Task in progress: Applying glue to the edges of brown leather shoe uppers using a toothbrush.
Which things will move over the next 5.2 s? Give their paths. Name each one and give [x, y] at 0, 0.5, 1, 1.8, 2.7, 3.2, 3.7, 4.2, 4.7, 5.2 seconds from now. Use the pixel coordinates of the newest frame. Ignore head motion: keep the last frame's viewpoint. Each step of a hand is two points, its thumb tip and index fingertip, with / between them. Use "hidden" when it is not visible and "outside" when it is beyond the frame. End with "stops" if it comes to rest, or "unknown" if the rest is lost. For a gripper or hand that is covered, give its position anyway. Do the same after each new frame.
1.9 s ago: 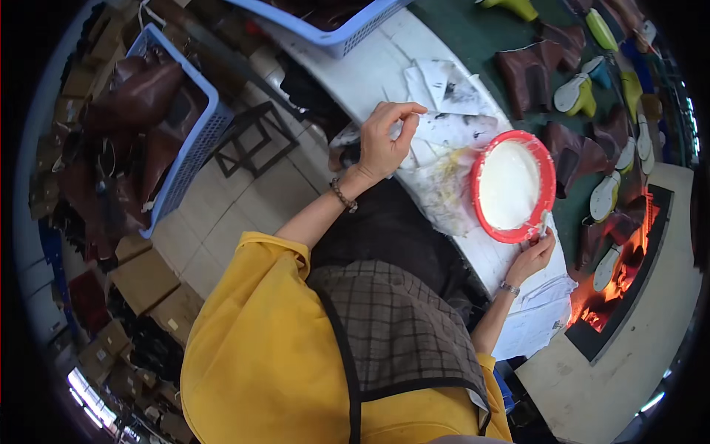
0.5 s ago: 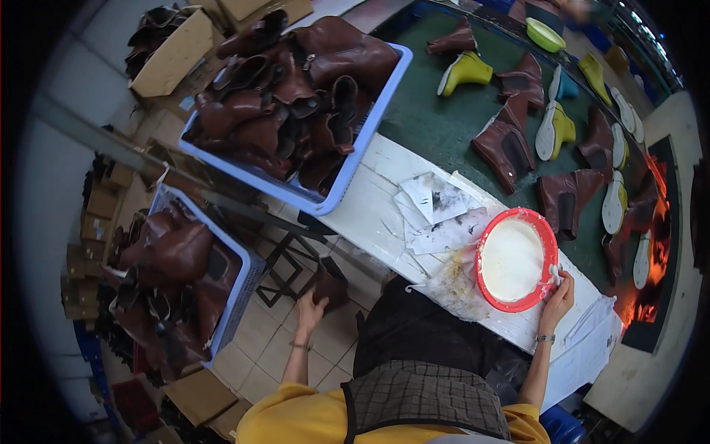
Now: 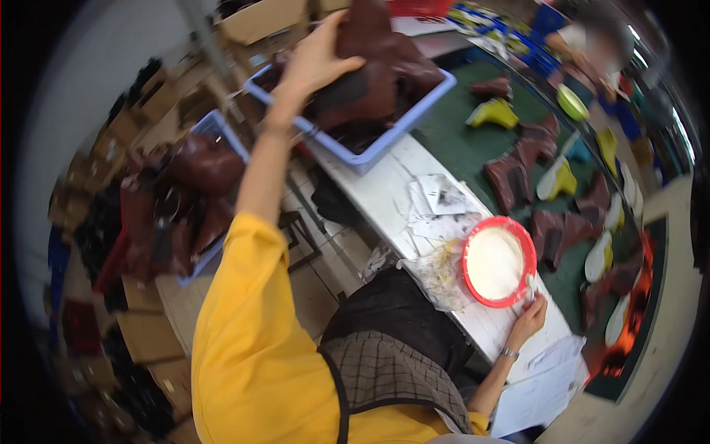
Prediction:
white and purple toothbrush: [531, 289] [541, 292] [531, 297] [531, 294] [544, 296] [521, 285] [532, 262] [525, 260] [517, 287] [528, 297]
brown leather upper with elastic panel: [361, 69] [387, 77] [385, 85] stops
brown leather upper with zipper: [206, 164] [206, 164] [229, 163] [302, 99] [412, 190] [430, 205] [433, 240] [420, 268] [424, 199] [423, 190]
left hand: [360, 58]/[345, 13] [398, 70]/[385, 38] [233, 134]/[245, 111] [265, 102]/[275, 85] [419, 190]/[412, 159] [451, 185]/[455, 173] [459, 223]/[461, 216] [447, 248]/[451, 243] [435, 198]/[438, 159] [398, 216]/[431, 188]
right hand: [542, 299]/[535, 293] [546, 302]/[541, 297] [544, 304]/[538, 299] [540, 304]/[534, 299] [547, 313]/[549, 306] [528, 298]/[532, 293] [537, 274]/[544, 266] [535, 273]/[540, 264] [526, 295]/[529, 293] [528, 304]/[533, 301]

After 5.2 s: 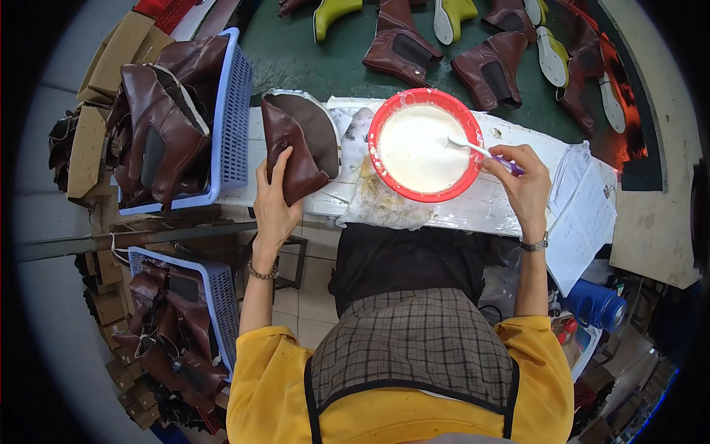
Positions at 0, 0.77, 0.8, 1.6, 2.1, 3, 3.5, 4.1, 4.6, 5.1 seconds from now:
white and purple toothbrush: [484, 152] [468, 127] [463, 134] [458, 152] [449, 137] [435, 161] [439, 166] [484, 181] [497, 143] [415, 173]
brown leather upper with zipper: [300, 144] [374, 134] [370, 130] [340, 78] [340, 181] [415, 225] [405, 227] [353, 198] [360, 117] [338, 70]
left hand: [296, 194]/[291, 148] [350, 207]/[339, 163] [355, 205]/[334, 155] [324, 150]/[299, 105] [283, 231]/[293, 184] [341, 248]/[357, 243] [344, 246]/[361, 227] [297, 221]/[301, 193] [327, 155]/[305, 109] [326, 123]/[309, 100]
right hand: [490, 159]/[494, 151] [480, 134]/[481, 120] [477, 142]/[478, 127] [466, 169]/[465, 159] [472, 140]/[472, 127] [458, 158]/[454, 143] [458, 163]/[455, 143] [493, 185]/[496, 168] [508, 156]/[509, 141] [443, 184]/[439, 172]

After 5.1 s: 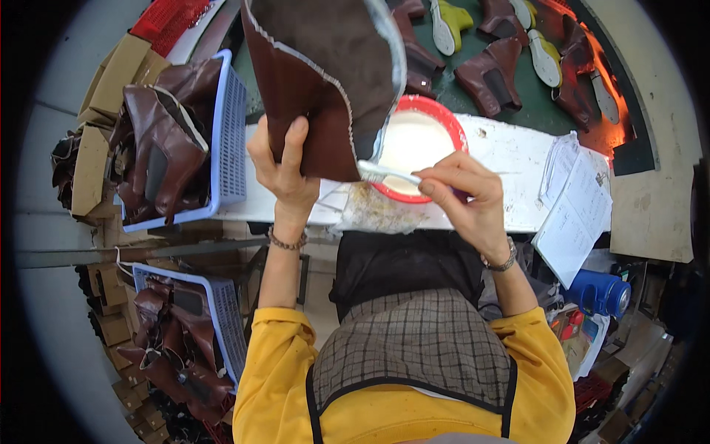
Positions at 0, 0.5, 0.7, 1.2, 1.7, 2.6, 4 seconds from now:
white and purple toothbrush: [402, 175] [497, 118] [499, 120] [502, 122] [491, 115] [433, 153] [438, 125]
brown leather upper with elastic panel: [164, 149] [164, 149] [164, 149] [164, 149] [158, 137] [342, 194] [357, 185]
brown leather upper with zipper: [322, 83] [265, 62] [279, 52] [292, 50] [295, 60] stops
left hand: [317, 134]/[299, 112] [277, 115]/[284, 96] [287, 92]/[294, 81] [308, 88]/[292, 73] [153, 111]/[103, 106] [339, 178]/[337, 157] [332, 245]/[322, 200]
right hand: [429, 184]/[424, 172] [494, 134]/[488, 134] [499, 137]/[492, 134] [496, 137]/[488, 132] [493, 136]/[494, 148] [451, 161]/[446, 145] [446, 135]/[447, 125]

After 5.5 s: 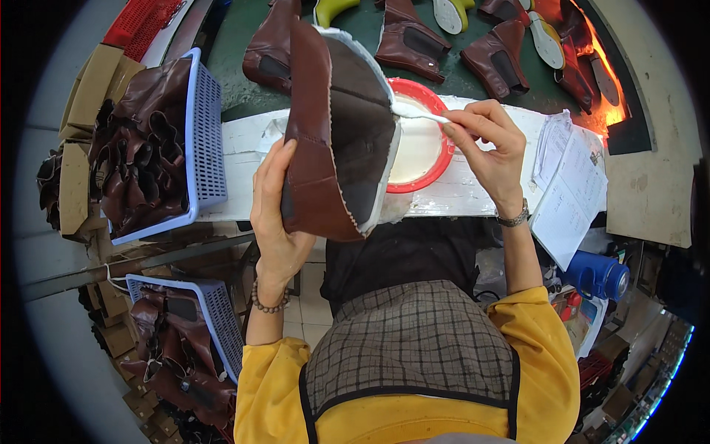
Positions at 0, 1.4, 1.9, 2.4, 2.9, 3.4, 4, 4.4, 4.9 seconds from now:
white and purple toothbrush: [430, 117] [447, 126] [405, 161] [436, 117] [427, 133] [379, 146] [462, 108] [489, 97] [487, 119]
brown leather upper with elastic panel: [336, 139] [275, 91] [314, 86] [305, 176] [329, 185] [393, 229] [318, 173] [255, 33] outside
left hand: [320, 196]/[287, 144] [302, 136]/[251, 138] [318, 124]/[277, 111] [259, 230]/[255, 189] [255, 226]/[254, 180] [312, 256]/[344, 235] [266, 235]/[279, 190] [256, 62]/[241, 40] [224, 13]/outside
right hand: [446, 131]/[449, 116] [457, 140]/[458, 125] [430, 163]/[429, 151] [448, 125]/[446, 114] [449, 139]/[446, 122] [409, 135]/[400, 121] [463, 140]/[460, 127] [482, 113]/[482, 110] [479, 135]/[483, 129]

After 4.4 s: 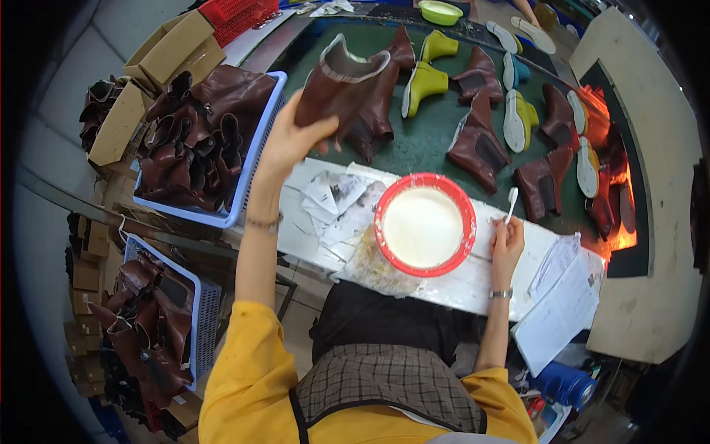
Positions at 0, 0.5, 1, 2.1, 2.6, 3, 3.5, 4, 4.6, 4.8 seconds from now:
white and purple toothbrush: [510, 209] [504, 227] [516, 219] [512, 208] [533, 215] [543, 214] [399, 166] [435, 211] [438, 233] [442, 236]
brown leather upper with elastic panel: [336, 89] [334, 34] hidden [329, 57] stops
brown leather upper with buckle: hidden hidden hidden [121, 332] [125, 314] [83, 296] [303, 287] [364, 298] [357, 291] [358, 270]
left hand: [332, 120]/[324, 92] [310, 48]/[318, 30] [340, 40]/[337, 28] [103, 307]/[85, 322] [99, 306]/[91, 305] [91, 306]/[77, 309] [261, 253]/[280, 247] [357, 288]/[369, 263] [375, 270]/[382, 246] [368, 248]/[372, 227]
right hand: [500, 222]/[501, 219] [492, 240]/[497, 236] [501, 228]/[495, 234] [507, 211]/[505, 233] [526, 206]/[514, 214] [538, 205]/[525, 205] [394, 219]/[384, 179] [431, 234]/[438, 225] [456, 239]/[456, 230] [453, 242]/[454, 233]

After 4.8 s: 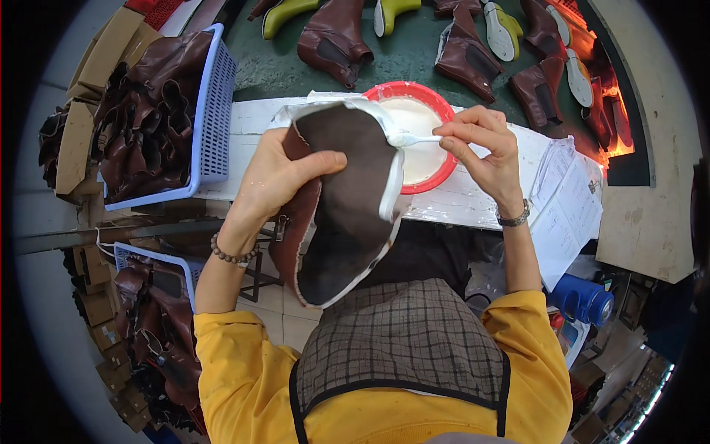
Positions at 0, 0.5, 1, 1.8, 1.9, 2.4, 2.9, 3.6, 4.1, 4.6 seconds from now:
white and purple toothbrush: [426, 139] [444, 120] [449, 140] [453, 135] [454, 137] [472, 136] [415, 80] [412, 129] [399, 140] [420, 131]
brown leather upper with buckle: [338, 194] [275, 127] [275, 142] [265, 133] [266, 133] [268, 113] [338, 155] [325, 123] [317, 99] [288, 91]
left hand: [343, 166]/[343, 143] [266, 105]/[254, 83] [290, 190]/[247, 129] [268, 188]/[241, 130] [266, 187]/[241, 131] [284, 169]/[250, 114] [316, 221]/[308, 147] [314, 187]/[291, 116] [314, 146]/[282, 82] [296, 153]/[265, 108]
right hand: [441, 145]/[440, 133] [453, 133]/[452, 125] [461, 146]/[464, 139] [467, 144]/[469, 141] [469, 145]/[469, 141] [477, 145]/[478, 141] [436, 94]/[439, 79] [432, 134]/[433, 124] [422, 145]/[420, 131] [435, 139]/[435, 131]

